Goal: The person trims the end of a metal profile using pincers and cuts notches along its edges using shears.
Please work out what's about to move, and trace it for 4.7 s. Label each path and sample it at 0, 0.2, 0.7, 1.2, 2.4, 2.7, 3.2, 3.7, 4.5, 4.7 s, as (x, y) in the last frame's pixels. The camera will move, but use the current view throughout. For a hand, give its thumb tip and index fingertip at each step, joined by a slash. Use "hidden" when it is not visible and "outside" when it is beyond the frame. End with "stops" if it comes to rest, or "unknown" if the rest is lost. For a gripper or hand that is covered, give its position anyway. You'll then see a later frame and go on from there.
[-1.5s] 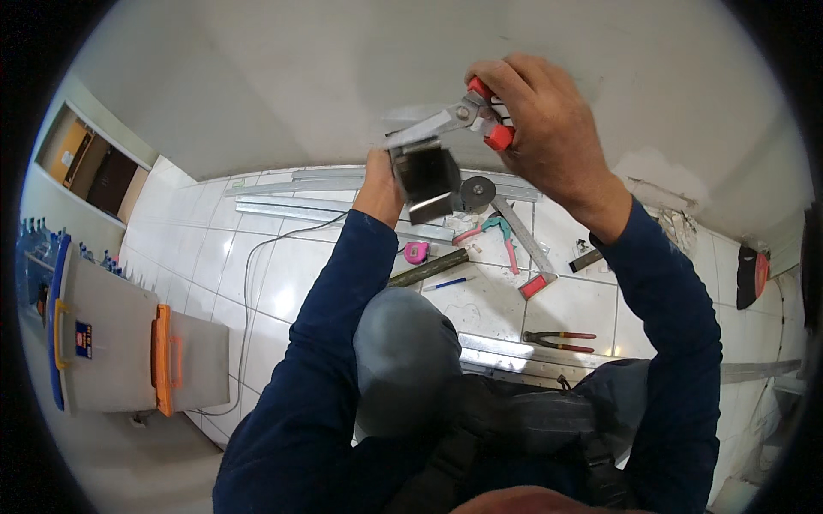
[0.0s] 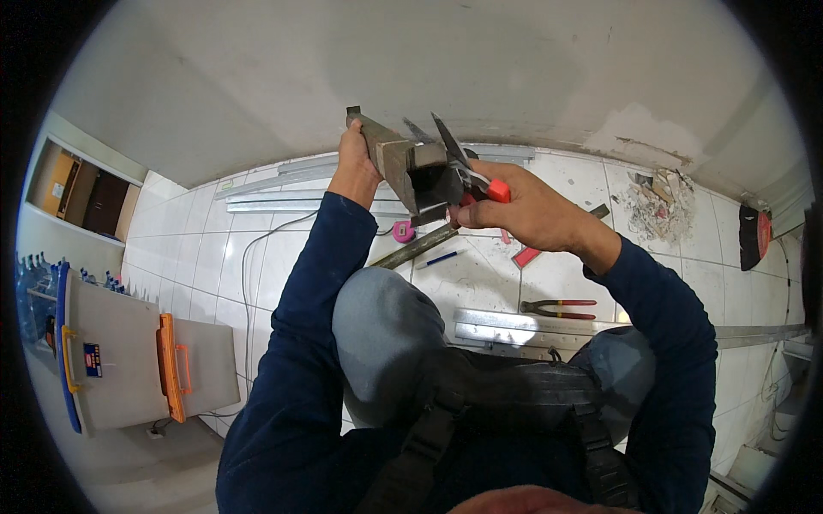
dark green square metal tube: (390, 155) (394, 156) (397, 147) (390, 161) (338, 140) (337, 142) (337, 143) (347, 133) (347, 129) (356, 121)
red-handled shears: (463, 168) (461, 168) (510, 150) (470, 176) (510, 162) (506, 155) (499, 170) (500, 162) (499, 139) (511, 131)
left hand: (354, 116)/(378, 119) (357, 116)/(379, 120) (360, 113)/(373, 120) (372, 117)/(384, 124) (262, 122)/(288, 116) (268, 116)/(286, 124) (272, 116)/(291, 118) (284, 106)/(299, 106) (284, 117)/(299, 110) (287, 107)/(303, 104)
right hand: (459, 214)/(454, 202) (457, 213)/(458, 202) (501, 188)/(496, 168) (472, 212)/(469, 190) (524, 180)/(525, 159) (529, 157)/(526, 131) (507, 185)/(518, 167) (496, 189)/(500, 177) (493, 160)/(511, 151) (501, 145)/(522, 142)

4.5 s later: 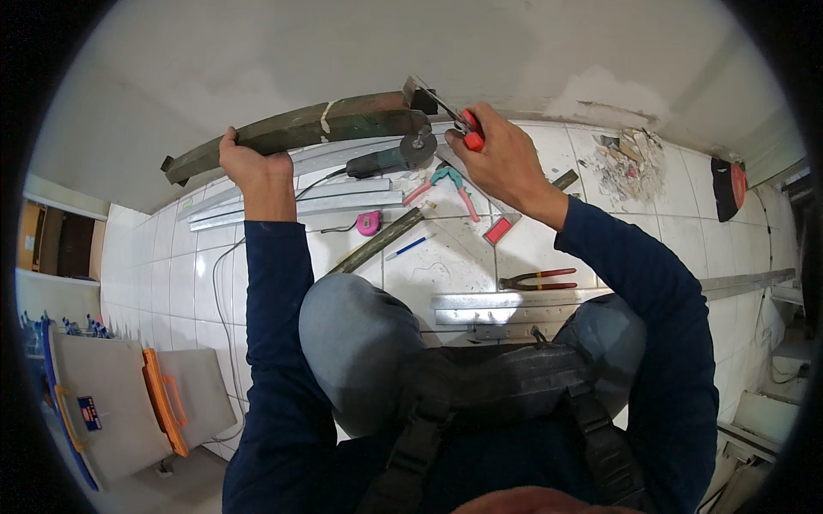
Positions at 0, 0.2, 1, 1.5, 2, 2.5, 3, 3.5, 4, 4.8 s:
dark green square metal tube: (293, 128) (302, 118) (324, 85) (308, 86) (317, 85) (319, 86) (318, 85) (306, 81) (315, 88) (331, 99)
red-handled shears: (454, 116) (467, 105) (518, 95) (508, 112) (495, 108) (495, 105) (498, 102) (507, 91) (515, 90) (460, 117)
left hand: (226, 127)/(242, 117) (228, 116)/(244, 109) (240, 79)/(262, 76) (245, 80)/(261, 75) (252, 75)/(259, 80) (257, 73)/(262, 81) (255, 73)/(261, 83) (237, 80)/(261, 72) (251, 91)/(281, 74) (298, 68)/(318, 61)
right hand: (450, 138)/(468, 126) (457, 122)/(479, 116) (502, 110)/(515, 105) (509, 120)/(514, 91) (496, 131)/(509, 108) (495, 128)/(508, 110) (493, 109)/(513, 107) (499, 114)/(507, 102) (508, 116)/(510, 91) (451, 159)/(443, 151)

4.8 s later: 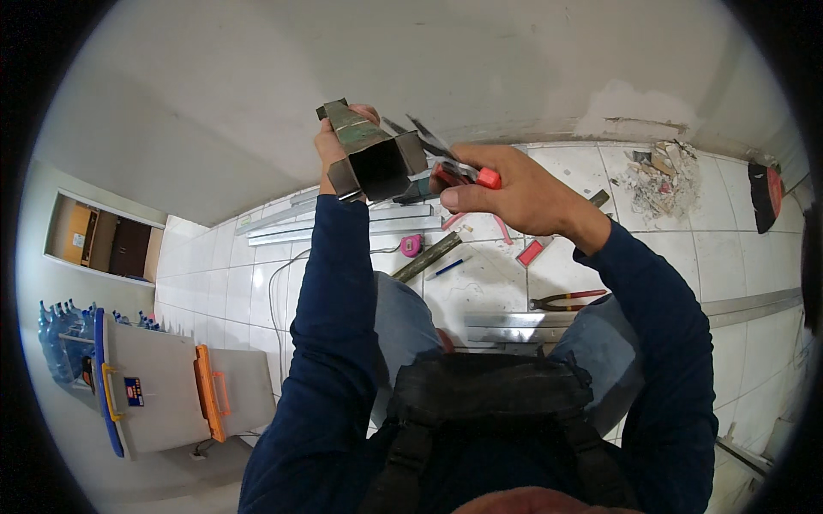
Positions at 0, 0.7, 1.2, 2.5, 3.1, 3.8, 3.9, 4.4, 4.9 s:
dark green square metal tube: (361, 141) (372, 141) (361, 140) (378, 136) (384, 136) (334, 133) (313, 125) (279, 134) (272, 120)
red-handled shears: (453, 161) (470, 142) (482, 146) (476, 135) (474, 148) (492, 172) (493, 171) (482, 164) (481, 172)
left hand: (330, 116)/(347, 109) (331, 111)/(350, 103) (309, 121)/(330, 113) (330, 117)/(354, 111) (333, 110)/(354, 107) (289, 102)/(316, 86) (240, 109)/(269, 86) (171, 205)/(235, 96) (155, 199)/(221, 81)
right hand: (443, 199)/(445, 190) (455, 174)/(473, 186) (472, 184)/(467, 181) (467, 176)/(470, 186) (461, 187)/(464, 204) (494, 206)/(507, 210) (493, 200)/(511, 199) (479, 190)/(502, 199) (474, 198)/(490, 214)

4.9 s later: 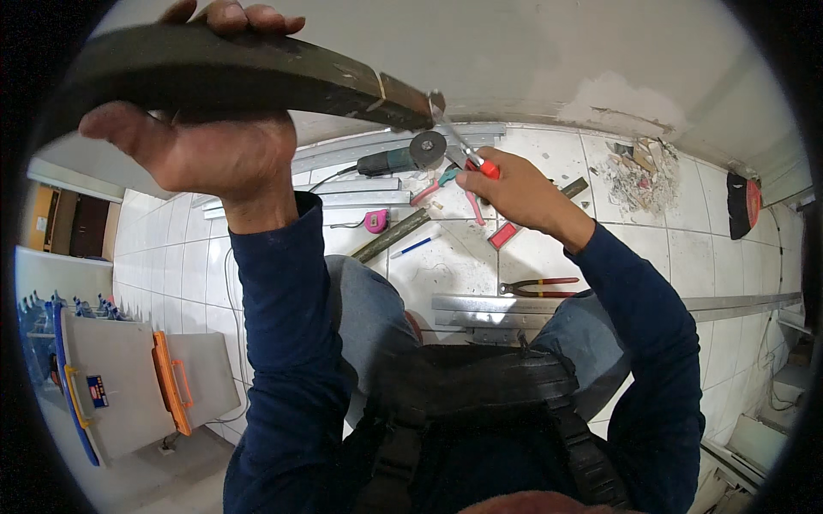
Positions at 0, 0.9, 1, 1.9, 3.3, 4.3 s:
dark green square metal tube: (231, 72) (281, 140) (281, 141) (388, 77) (287, 88) (342, 85)
red-handled shears: (468, 150) (482, 131) (479, 129) (559, 105) (460, 142) (455, 143)
left hand: (87, 185)/(173, 21) (171, 251)/(348, 85) (169, 263)/(339, 93) (384, 98)/(381, 62) (199, 89)/(254, 29) (215, 181)/(290, 23)
right hand: (459, 178)/(473, 196) (478, 158)/(495, 148) (475, 154)/(493, 144) (544, 93)/(560, 68) (476, 157)/(476, 132) (449, 175)/(472, 173)

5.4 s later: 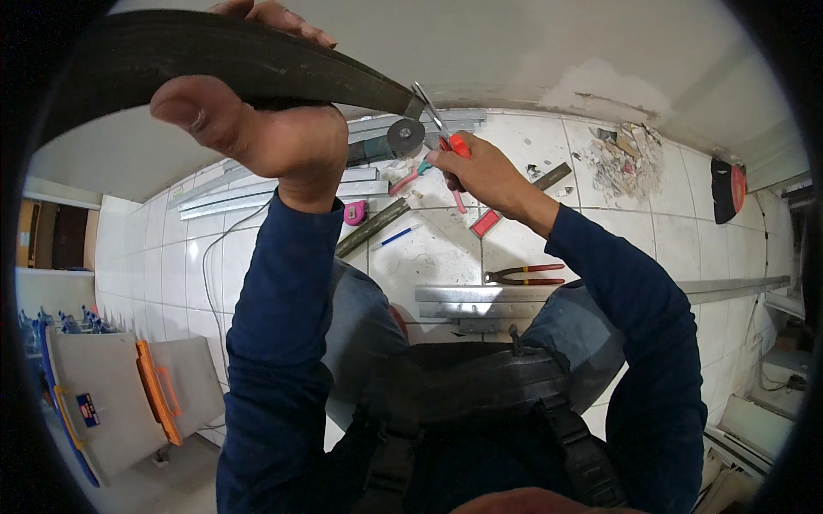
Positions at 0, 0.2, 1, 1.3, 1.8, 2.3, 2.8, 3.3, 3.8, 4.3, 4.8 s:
dark green square metal tube: (238, 62) (243, 79) (268, 94) (299, 92) (326, 94) (333, 104) (342, 101) (344, 104) (317, 99) (330, 99) (327, 103)
red-handled shears: (441, 127) (445, 118) (482, 92) (466, 88) (473, 89) (442, 128) (454, 116) (479, 86) (447, 127) (430, 130) (465, 104)
left hand: (134, 167)/(220, 12) (142, 200)/(213, 22) (178, 104)/(213, 81) (217, 89)/(249, 77) (254, 79)/(290, 73) (263, 72)/(300, 70) (270, 75)/(305, 71) (275, 69)/(304, 71) (288, 68)/(307, 73) (302, 62)/(315, 66) (292, 61)/(310, 66)
right hand: (428, 157)/(440, 166) (435, 150)/(459, 143) (471, 116)/(488, 81) (472, 113)/(482, 71) (468, 111)/(483, 72) (439, 167)/(430, 139) (440, 155)/(433, 125) (454, 127)/(456, 110) (443, 169)/(430, 135) (426, 173)/(427, 149) (448, 142)/(453, 143)

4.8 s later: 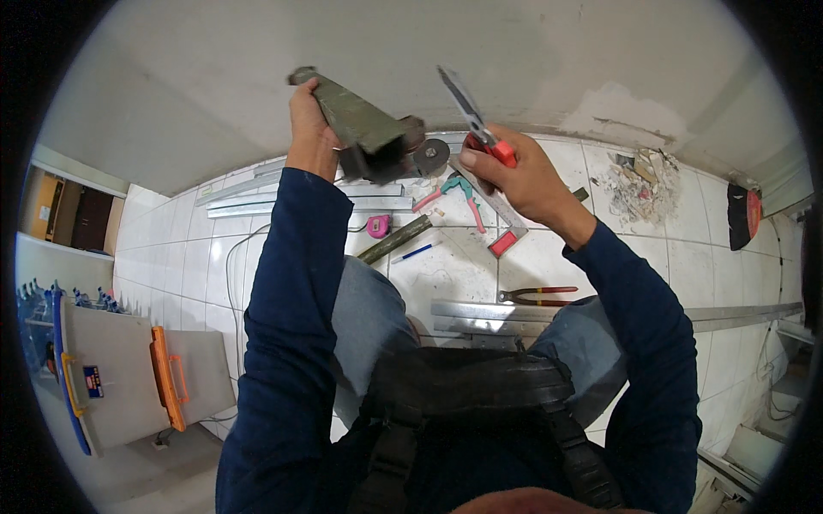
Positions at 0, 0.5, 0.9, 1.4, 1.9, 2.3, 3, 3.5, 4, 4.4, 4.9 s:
dark green square metal tube: (351, 118) (269, 103) (263, 98) (266, 100) (244, 106) (240, 108) (258, 105) (271, 116) (278, 111) (291, 113) (298, 110)
red-handled shears: (477, 125) (472, 135) (462, 132) (463, 142) (458, 143) (460, 149) (457, 145) (474, 133) (468, 140) (464, 155) (476, 126)
left hand: (319, 76)/(336, 82) (188, 121)/(218, 96) (174, 123)/(204, 90) (186, 121)/(214, 90) (147, 136)/(178, 84) (145, 152)/(175, 91) (167, 127)/(198, 88) (201, 100)/(220, 95) (213, 100)/(233, 98) (228, 90)/(245, 93) (246, 93)/(253, 90)
right hand: (460, 160)/(466, 161) (456, 167)/(462, 173) (447, 163)/(459, 175) (446, 168)/(461, 193) (451, 169)/(472, 170) (443, 182)/(459, 200) (444, 170)/(465, 173) (483, 146)/(490, 117) (474, 157)/(486, 129) (456, 187)/(472, 175) (467, 149)/(487, 125)

